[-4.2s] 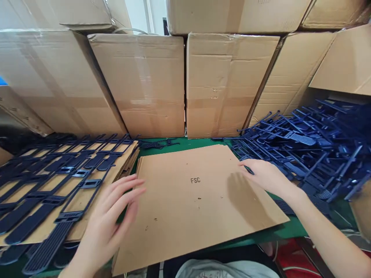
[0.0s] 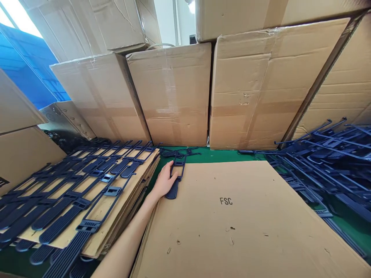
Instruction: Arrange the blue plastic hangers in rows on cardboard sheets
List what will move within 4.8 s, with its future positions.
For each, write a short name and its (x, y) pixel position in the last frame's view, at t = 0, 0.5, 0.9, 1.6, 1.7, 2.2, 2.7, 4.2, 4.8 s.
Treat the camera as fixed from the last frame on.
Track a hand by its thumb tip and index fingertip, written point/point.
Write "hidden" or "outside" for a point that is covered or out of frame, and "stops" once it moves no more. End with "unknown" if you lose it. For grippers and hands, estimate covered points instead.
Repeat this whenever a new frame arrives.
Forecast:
blue plastic hanger: (176, 175) (177, 175) (176, 175) (172, 181) (172, 181) (172, 180) (171, 180) hidden (174, 184)
long blue plastic hanger: (255, 153) (255, 153) (255, 153) (255, 153) (255, 153) (255, 153) (255, 153) (186, 193) (186, 193)
left hand: (177, 172)/(174, 161) (177, 172)/(175, 161) (177, 172)/(175, 161) (169, 172)/(171, 161) stops

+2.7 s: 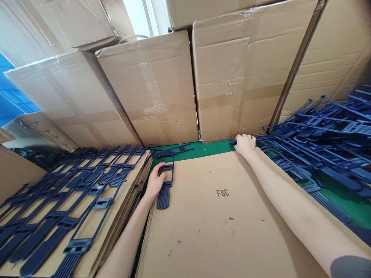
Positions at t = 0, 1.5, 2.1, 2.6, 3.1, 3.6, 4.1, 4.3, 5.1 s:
long blue plastic hanger: (246, 142) (180, 193) (180, 193) (181, 194) (176, 224) (170, 260) (165, 248) (162, 247) (162, 242)
right hand: (239, 144)/(237, 140) (194, 248)/(170, 260) unknown

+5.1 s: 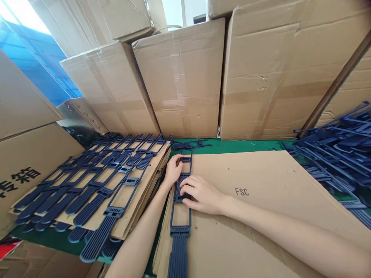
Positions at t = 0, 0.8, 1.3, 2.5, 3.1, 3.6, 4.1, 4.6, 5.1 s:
short blue plastic hanger: (196, 144) (196, 144) (196, 144) (196, 144) (196, 144) (205, 127) (196, 177) (204, 174) (210, 179)
left hand: (180, 162)/(184, 157) (185, 163)/(192, 158) (187, 164)/(193, 159) (187, 165)/(194, 160) (189, 166)/(196, 160) stops
right hand: (185, 201)/(183, 198) (184, 201)/(183, 197) (184, 201)/(183, 196) (199, 147)/(195, 145) (209, 147)/(207, 146) (215, 136)/(213, 135) (211, 170)/(208, 171) (212, 164)/(214, 164) (216, 166)/(213, 163)

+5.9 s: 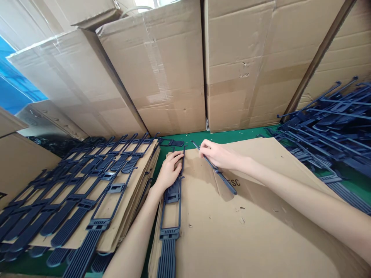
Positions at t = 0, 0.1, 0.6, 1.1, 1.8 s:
short blue plastic hanger: (216, 169) (217, 169) (218, 169) (204, 167) (201, 168)
right hand: (208, 156)/(202, 158) (210, 151)/(205, 155) (214, 156)/(211, 162) (214, 154)/(202, 158) (207, 160)/(196, 158)

